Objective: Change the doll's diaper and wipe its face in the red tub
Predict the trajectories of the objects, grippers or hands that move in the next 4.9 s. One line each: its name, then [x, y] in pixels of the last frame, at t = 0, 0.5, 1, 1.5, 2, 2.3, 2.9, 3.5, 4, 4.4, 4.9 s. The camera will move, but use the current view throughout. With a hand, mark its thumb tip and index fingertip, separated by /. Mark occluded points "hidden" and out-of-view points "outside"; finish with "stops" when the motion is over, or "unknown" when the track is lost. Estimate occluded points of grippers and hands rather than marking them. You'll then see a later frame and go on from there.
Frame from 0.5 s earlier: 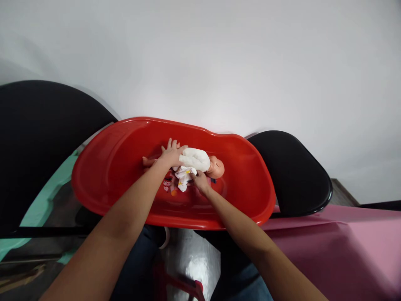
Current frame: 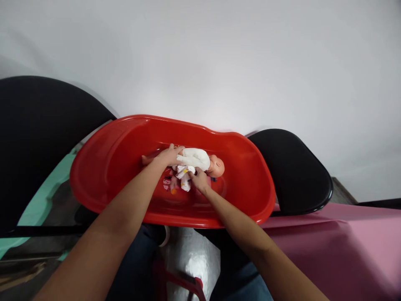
white patterned washcloth: hidden [184, 164] [183, 163] [180, 163] [168, 160] [161, 158] [159, 156] [151, 152] [178, 162] [174, 161] [162, 159]

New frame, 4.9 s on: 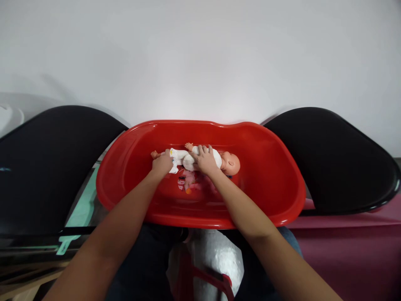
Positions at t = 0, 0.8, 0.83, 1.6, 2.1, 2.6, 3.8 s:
white patterned washcloth: [174, 161] [180, 160] [180, 160] [166, 161] [166, 152] [181, 159] hidden
left hand: [172, 157]/[169, 152] [178, 157]/[177, 149] [177, 157]/[177, 149] [163, 158]/[161, 151] [165, 151]/[163, 143] [179, 157]/[179, 149] unknown

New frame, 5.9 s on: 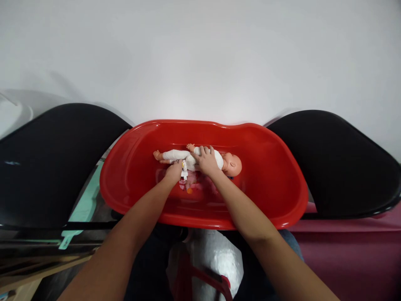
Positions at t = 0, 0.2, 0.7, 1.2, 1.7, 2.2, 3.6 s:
white patterned washcloth: [184, 171] [181, 168] [171, 165] [174, 166] [177, 167] [170, 163] [167, 151]
left hand: [180, 167]/[181, 162] [178, 164]/[179, 161] [166, 164]/[165, 160] unknown

